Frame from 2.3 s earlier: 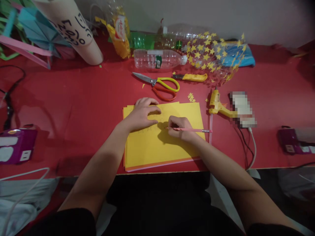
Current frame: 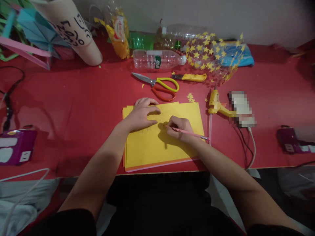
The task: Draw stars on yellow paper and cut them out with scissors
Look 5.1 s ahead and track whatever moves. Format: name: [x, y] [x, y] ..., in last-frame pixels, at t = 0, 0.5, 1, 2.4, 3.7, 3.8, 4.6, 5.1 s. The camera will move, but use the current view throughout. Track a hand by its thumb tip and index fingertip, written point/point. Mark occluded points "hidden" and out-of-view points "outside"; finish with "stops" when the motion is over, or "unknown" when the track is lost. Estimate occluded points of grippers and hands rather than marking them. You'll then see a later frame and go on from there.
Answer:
pink pencil: [188, 133] [186, 136] [185, 137] [189, 123] [188, 122] [188, 122] [191, 124] [191, 124]
right hand: [168, 129]/[171, 129] [168, 132]/[169, 132] [167, 132]/[168, 133] [169, 122]/[171, 122] [169, 119]/[172, 120] [169, 119]/[172, 120] [170, 122]/[174, 122] [170, 122]/[174, 123]

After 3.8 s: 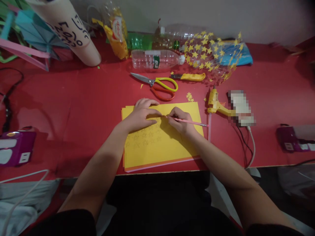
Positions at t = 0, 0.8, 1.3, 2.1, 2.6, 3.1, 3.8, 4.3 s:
pink pencil: [187, 121] [190, 123] [190, 123] [184, 125] [187, 125] [189, 125] [186, 129] [185, 129]
right hand: [168, 118]/[171, 120] [169, 121]/[173, 122] [169, 122]/[173, 123] [164, 121]/[167, 123] [167, 121]/[170, 122] [169, 120]/[174, 121] [167, 124]/[170, 125] [166, 125]/[169, 125]

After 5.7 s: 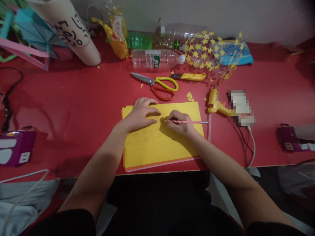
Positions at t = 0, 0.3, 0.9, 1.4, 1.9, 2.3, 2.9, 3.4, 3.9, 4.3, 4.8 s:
pink pencil: [187, 122] [187, 121] [189, 122] [190, 122] [188, 123] [185, 125] [185, 125] [188, 125] [189, 126] [186, 127] [184, 129]

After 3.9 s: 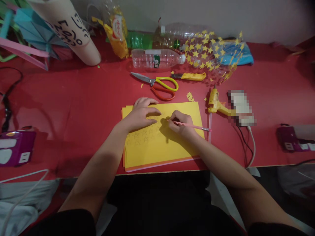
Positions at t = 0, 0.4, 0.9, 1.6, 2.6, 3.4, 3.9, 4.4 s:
right hand: [169, 122]/[172, 123] [167, 125]/[170, 126] [165, 127]/[169, 128] [169, 126]/[170, 125] stops

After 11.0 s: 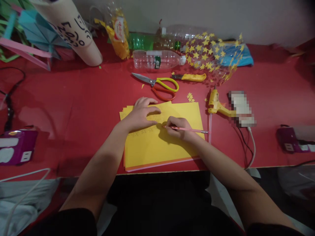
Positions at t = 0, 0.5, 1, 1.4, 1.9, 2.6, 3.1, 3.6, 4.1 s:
right hand: [168, 129]/[170, 129] [165, 129]/[168, 129] [168, 127]/[171, 128] [170, 127]/[173, 127] [169, 128]/[172, 129] [168, 131]/[169, 133] [168, 129]/[171, 130] [168, 127]/[171, 128] [167, 121]/[169, 122]

